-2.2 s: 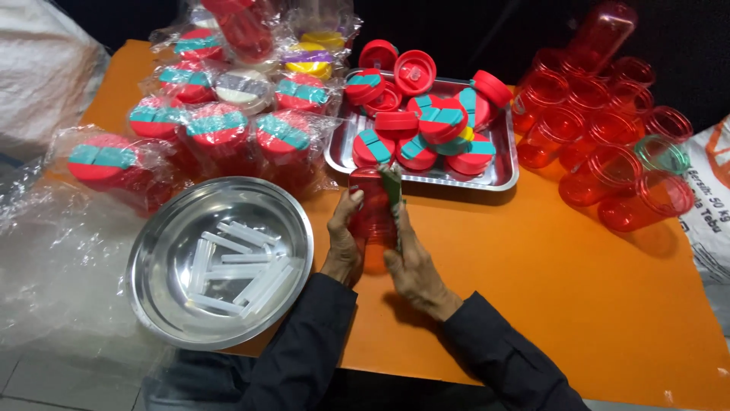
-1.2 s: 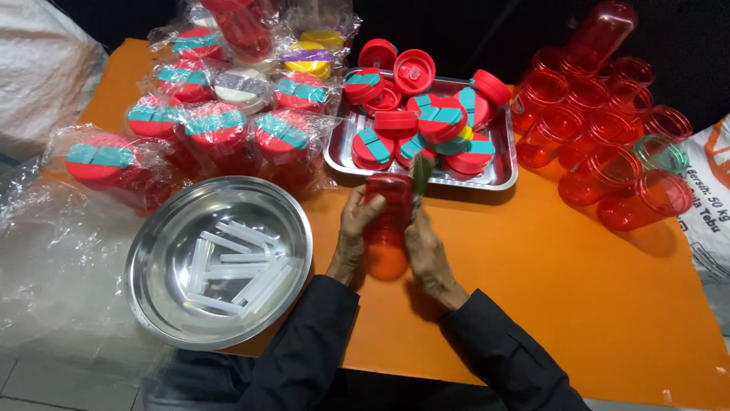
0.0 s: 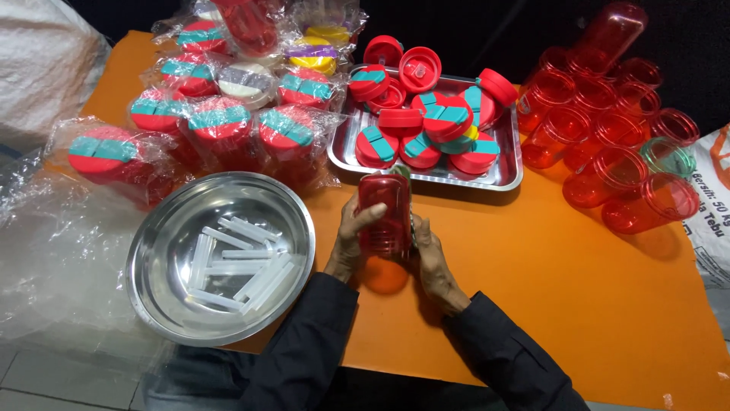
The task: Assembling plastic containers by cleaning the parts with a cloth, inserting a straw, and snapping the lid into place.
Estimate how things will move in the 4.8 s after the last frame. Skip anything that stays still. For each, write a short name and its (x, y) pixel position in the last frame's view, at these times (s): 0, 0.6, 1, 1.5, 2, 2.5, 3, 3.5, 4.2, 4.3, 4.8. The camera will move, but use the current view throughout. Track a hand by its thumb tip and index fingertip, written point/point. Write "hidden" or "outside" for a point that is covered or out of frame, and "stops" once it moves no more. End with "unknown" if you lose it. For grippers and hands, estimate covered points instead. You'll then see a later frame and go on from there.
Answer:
red translucent plastic container: (384, 213) (386, 213) (385, 232) (373, 190) (388, 203) (382, 198) (417, 218) (506, 219) (549, 213) stops
green patterned cloth: (405, 183) (416, 232) (384, 207) (396, 240) (423, 214) (413, 236) (418, 187) (437, 227) (431, 229) (429, 231) (416, 240)
left hand: (390, 209)/(392, 180) (386, 202)/(393, 188) (387, 200)/(389, 184) (374, 184)/(358, 171) (408, 215)/(368, 185) (362, 185)/(372, 180) (400, 200)/(413, 217) (426, 237)/(417, 223) (442, 258)/(423, 225) (439, 255)/(421, 217) (406, 249)/(401, 231)
right hand: (423, 210)/(379, 213) (443, 204)/(387, 220) (401, 249)/(395, 204) (430, 209)/(384, 207) (405, 224)/(413, 234) (377, 236)/(405, 196) (399, 243)/(443, 191) (489, 228)/(553, 194) (523, 216)/(593, 193) (523, 218)/(593, 197) (533, 257)/(558, 227)

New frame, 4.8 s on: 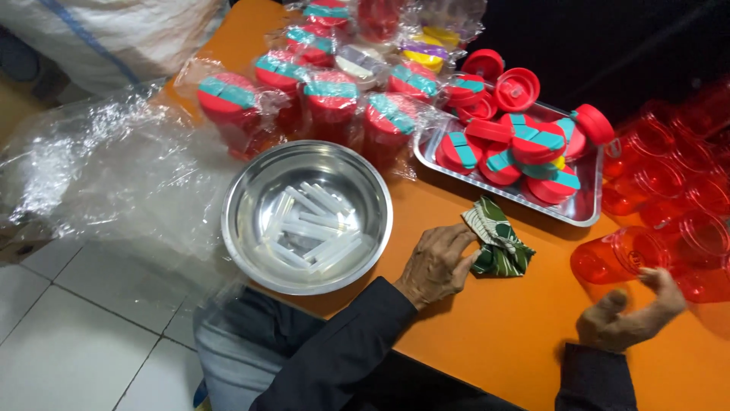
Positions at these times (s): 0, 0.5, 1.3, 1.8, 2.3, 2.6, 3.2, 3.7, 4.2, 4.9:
green patterned cloth: (498, 240) (498, 240) (498, 240) (498, 240) (498, 240) (498, 240) (493, 237) (466, 188) (481, 192) (488, 200)
red lid with teal flaps: (538, 140) (538, 140) (535, 137) (543, 133) (492, 209) (470, 212) (446, 194) (449, 211) (453, 209) (458, 209)
left hand: (475, 256)/(474, 237) (475, 267)/(478, 236) (458, 209)/(466, 181) (462, 206)/(461, 179) (462, 197)/(479, 187) (443, 180)/(469, 197) (417, 169)/(445, 179) (436, 182)/(454, 183) (448, 178)/(472, 183) (452, 178)/(467, 189)
right hand: (625, 296)/(652, 273) (468, 277)/(477, 250) (507, 164)/(536, 122) (519, 148)/(556, 115) (527, 177)/(485, 190) (493, 186)/(460, 204) (505, 266)/(507, 251) (465, 204)/(469, 200) (448, 251)/(458, 194) (462, 232)/(470, 187)

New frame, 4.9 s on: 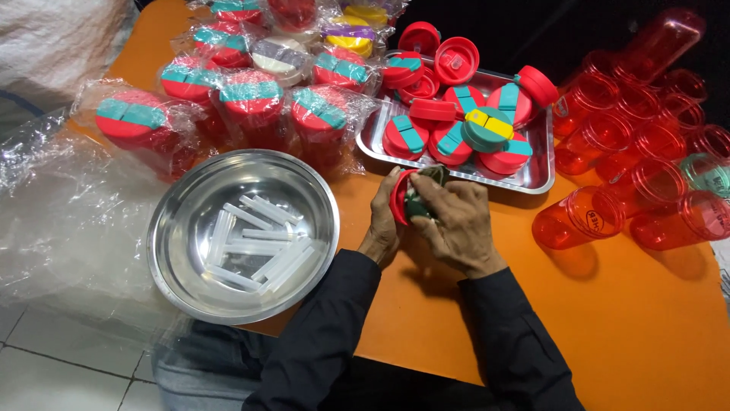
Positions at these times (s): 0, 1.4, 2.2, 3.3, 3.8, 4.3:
green patterned cloth: (424, 190) (426, 189) (431, 195) (470, 184) (471, 171) (428, 209)
red lid with teal flaps: (406, 199) (412, 200) (408, 192) (418, 200) (425, 192) (415, 186)
left hand: (395, 168)/(413, 177) (399, 166)/(414, 179) (386, 169)/(415, 176) (412, 183)/(424, 183) (413, 182)/(419, 172) (392, 164)/(418, 163)
right hand: (411, 223)/(413, 175) (422, 222)/(416, 195) (434, 226)/(430, 201) (434, 199)/(446, 176) (458, 190)/(457, 174) (415, 217)/(413, 204)

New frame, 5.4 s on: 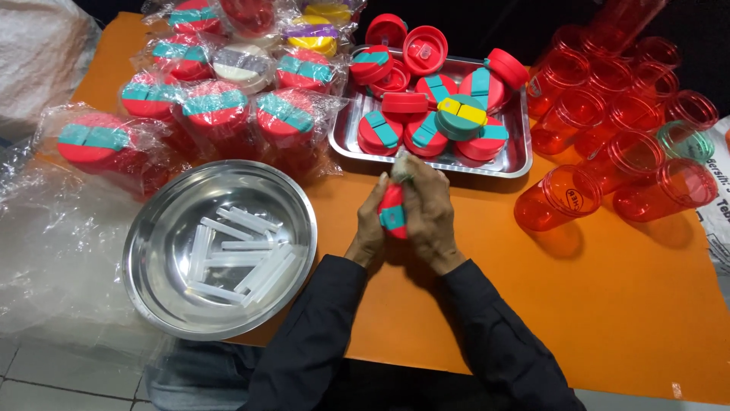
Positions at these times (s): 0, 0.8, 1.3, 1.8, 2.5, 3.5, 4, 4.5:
green patterned cloth: (401, 169) (390, 180) (409, 188) (411, 186) (378, 193) (390, 187) (405, 195) (409, 182)
red lid with teal flaps: (394, 211) (389, 212) (376, 185) (398, 210) hidden (390, 218) (378, 196) (397, 220)
left hand: (380, 177)/(406, 179) (389, 172)/(413, 183) (343, 169)/(375, 168) (398, 180)/(417, 203) (367, 186)/(397, 197) (383, 193)/(394, 188) (347, 178)/(383, 180) (396, 187)/(400, 219)
right hand: (405, 185)/(398, 168) (388, 196)/(386, 175) (404, 200)/(407, 183) (413, 189)/(407, 167) (378, 215)/(371, 189) (390, 201)/(386, 178) (407, 199)/(406, 176) (414, 189)/(411, 169)

